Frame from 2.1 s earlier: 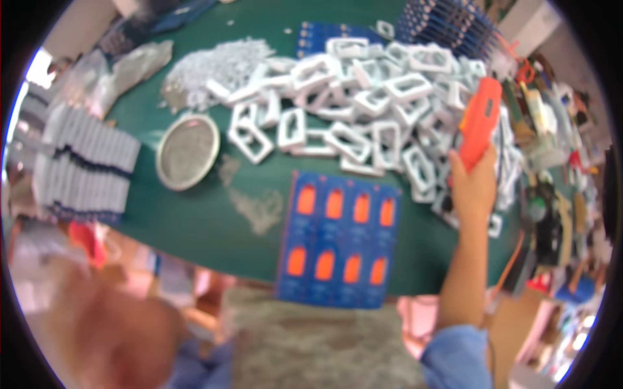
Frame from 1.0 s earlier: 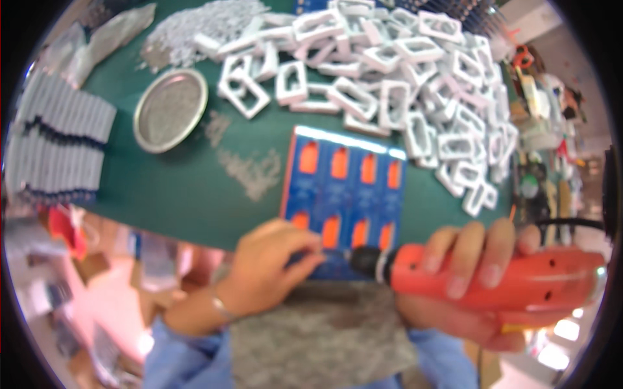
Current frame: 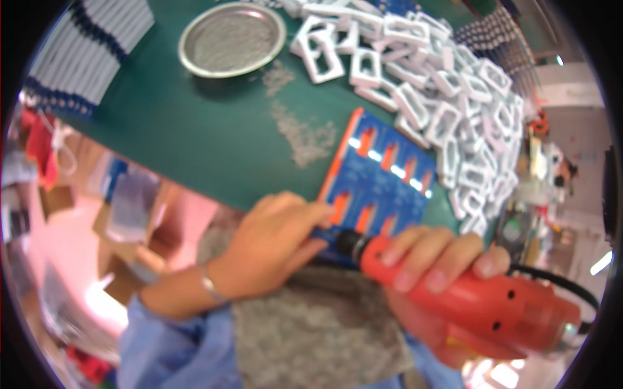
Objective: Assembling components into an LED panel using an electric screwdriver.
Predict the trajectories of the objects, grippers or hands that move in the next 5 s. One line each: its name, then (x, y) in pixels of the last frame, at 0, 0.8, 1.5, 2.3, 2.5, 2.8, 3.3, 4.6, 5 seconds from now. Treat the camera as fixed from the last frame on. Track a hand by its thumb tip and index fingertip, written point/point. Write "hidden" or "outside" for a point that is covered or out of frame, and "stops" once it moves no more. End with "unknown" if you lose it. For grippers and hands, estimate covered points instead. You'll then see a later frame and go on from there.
red electric screwdriver: (467, 290) (439, 312) (563, 233) (451, 175) (434, 218) (418, 195) (397, 179) (380, 178) (365, 176)
dark smartphone: hidden hidden hidden (498, 289) (498, 289) (487, 273) (524, 261) (502, 238) (500, 236)
left hand: (315, 244)/(329, 211) (319, 242)/(334, 199) (293, 236)/(298, 197) (426, 220)/(429, 176) (436, 231)/(452, 184) (432, 204)/(432, 157) (418, 181)/(410, 139) (405, 179)/(378, 135) (387, 176)/(367, 134)
right hand: (451, 362)/(494, 267) (413, 374)/(455, 265) (549, 273)/(543, 198) (413, 237)/(470, 203) (460, 265)/(483, 240) (466, 271)/(475, 282) (521, 262)/(512, 263) (509, 242)/(503, 241) (508, 235)/(504, 236)

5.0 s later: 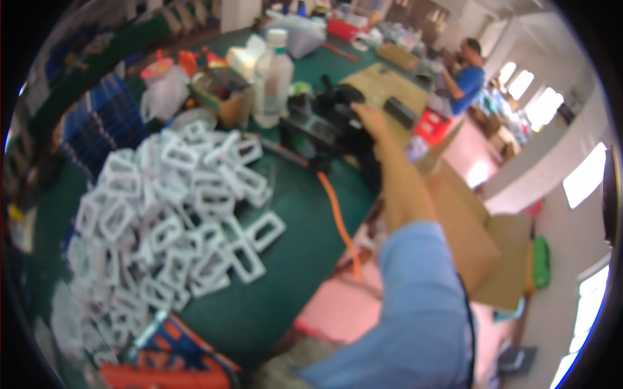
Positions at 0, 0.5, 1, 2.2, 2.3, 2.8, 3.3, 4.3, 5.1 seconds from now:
red electric screwdriver: (170, 378) (168, 379) (173, 376) (179, 379) (183, 382) (208, 340) (218, 309) (331, 254) (202, 268)
dark smartphone: (344, 114) (341, 111) (321, 107) (317, 106) (314, 107) (321, 106) (328, 105) stops
left hand: (161, 382)/(151, 352) (158, 371)/(147, 340) (164, 374)/(149, 343) (174, 382)/(155, 349) (181, 383)/(159, 347) (216, 335)/(198, 313) (246, 327)/(228, 302) outside outside
right hand: (342, 106)/(346, 108) (354, 106)/(348, 96) (337, 130)/(313, 110) (333, 125)/(315, 105) (339, 119)/(324, 100) unknown

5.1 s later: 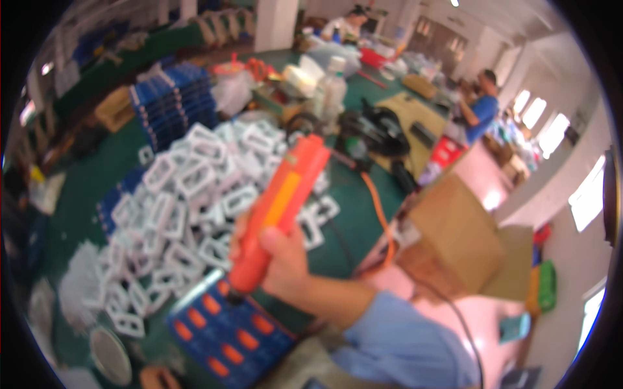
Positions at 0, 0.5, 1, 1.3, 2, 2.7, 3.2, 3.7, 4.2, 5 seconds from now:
red electric screwdriver: (277, 216) (223, 179) (212, 258) (202, 282) (144, 272) (128, 263) (129, 262) (262, 178) (281, 177) (212, 168)
left hand: (168, 367)/(163, 364) (186, 350)/(182, 351) (201, 335)/(182, 322) (204, 342)/(182, 328) (193, 324)/(175, 306) (275, 351)/(234, 324) unknown
right hand: (262, 230)/(254, 206) (200, 192)/(193, 170) (265, 245)/(179, 208) (262, 290)/(173, 236) (153, 324)/(134, 257) (144, 323)/(124, 273) (156, 320)/(123, 280) (360, 158)/(234, 118) (364, 157)/(287, 116) (182, 204)/(188, 176)

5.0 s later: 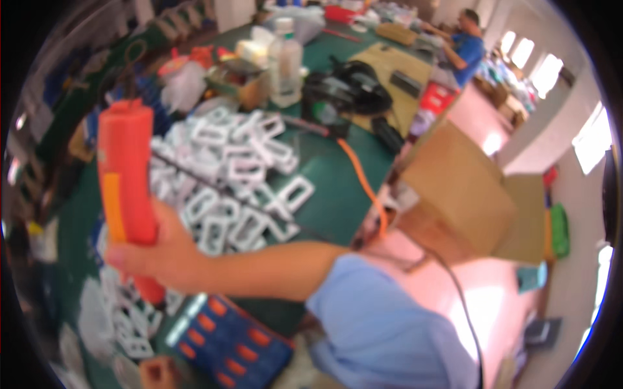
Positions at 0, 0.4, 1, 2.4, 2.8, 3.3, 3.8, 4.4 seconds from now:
red electric screwdriver: (129, 194) (133, 151) (230, 88) (126, 304) (131, 321) (113, 323) (112, 332) (108, 320)
left hand: (164, 355)/(165, 355) (122, 357)/(125, 358) outside (191, 343)/(167, 333) (188, 341)/(162, 328) (184, 339)/(163, 321) (192, 340)/(168, 323) (228, 348)/(196, 334)
right hand: (107, 245)/(113, 210) (101, 170)/(106, 141) (224, 68)/(203, 73) (144, 329)/(106, 276) (155, 356)/(106, 298) (140, 356)/(107, 307) (118, 351)/(108, 308) (143, 354)/(111, 318)

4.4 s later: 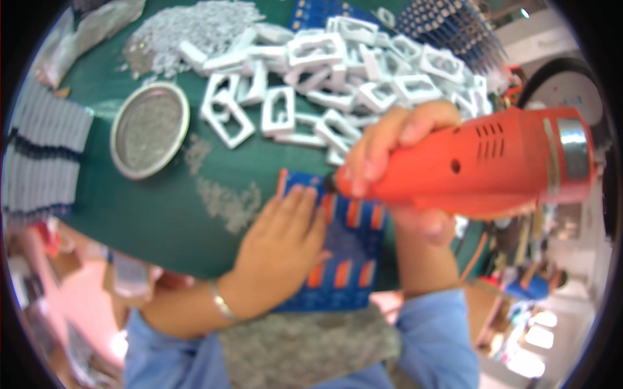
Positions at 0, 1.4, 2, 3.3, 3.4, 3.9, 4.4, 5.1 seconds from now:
red electric screwdriver: (462, 163) (502, 228) (498, 211) (484, 176) (484, 168) (512, 203) (499, 213) (499, 218)
left hand: (320, 256)/(319, 214) (341, 225)/(340, 210) (329, 204)/(346, 181) (329, 254)/(333, 209) (329, 254)/(333, 209) (257, 197)/(262, 183) (322, 213)/(329, 201) (341, 204)/(350, 169)
right hand: (423, 252)/(407, 128) (531, 295)/(529, 196) (474, 256)/(472, 168) (457, 247)/(436, 137) (462, 246)/(437, 137) (545, 252)/(536, 172) (536, 271)/(529, 182) (524, 282)/(525, 181)

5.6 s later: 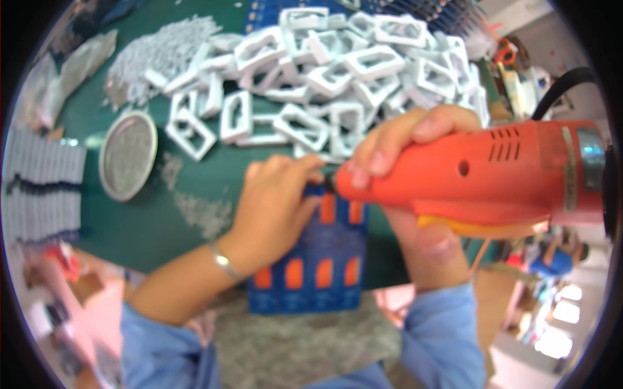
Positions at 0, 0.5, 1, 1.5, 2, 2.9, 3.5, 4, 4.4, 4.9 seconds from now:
red electric screwdriver: (467, 177) (458, 164) (498, 160) (493, 179) (504, 211) (508, 214) (498, 183) (484, 158) (514, 186) (515, 199)
left hand: (308, 201)/(320, 163) (312, 242)/(316, 207) (307, 241)/(309, 209) (241, 191)/(241, 185) (333, 215)/(330, 196) (334, 201)/(342, 175) (328, 200)/(347, 170) (333, 253)/(337, 209) (334, 252)/(338, 211) (233, 213)/(232, 208)
right hand: (391, 274)/(399, 139) (405, 282)/(387, 151) (537, 240)/(508, 111) (545, 241)/(516, 134) (545, 287)/(538, 169) (517, 306)/(522, 165) (440, 270)/(447, 141) (433, 241)/(420, 127) (533, 267)/(527, 143) (555, 252)/(535, 154)

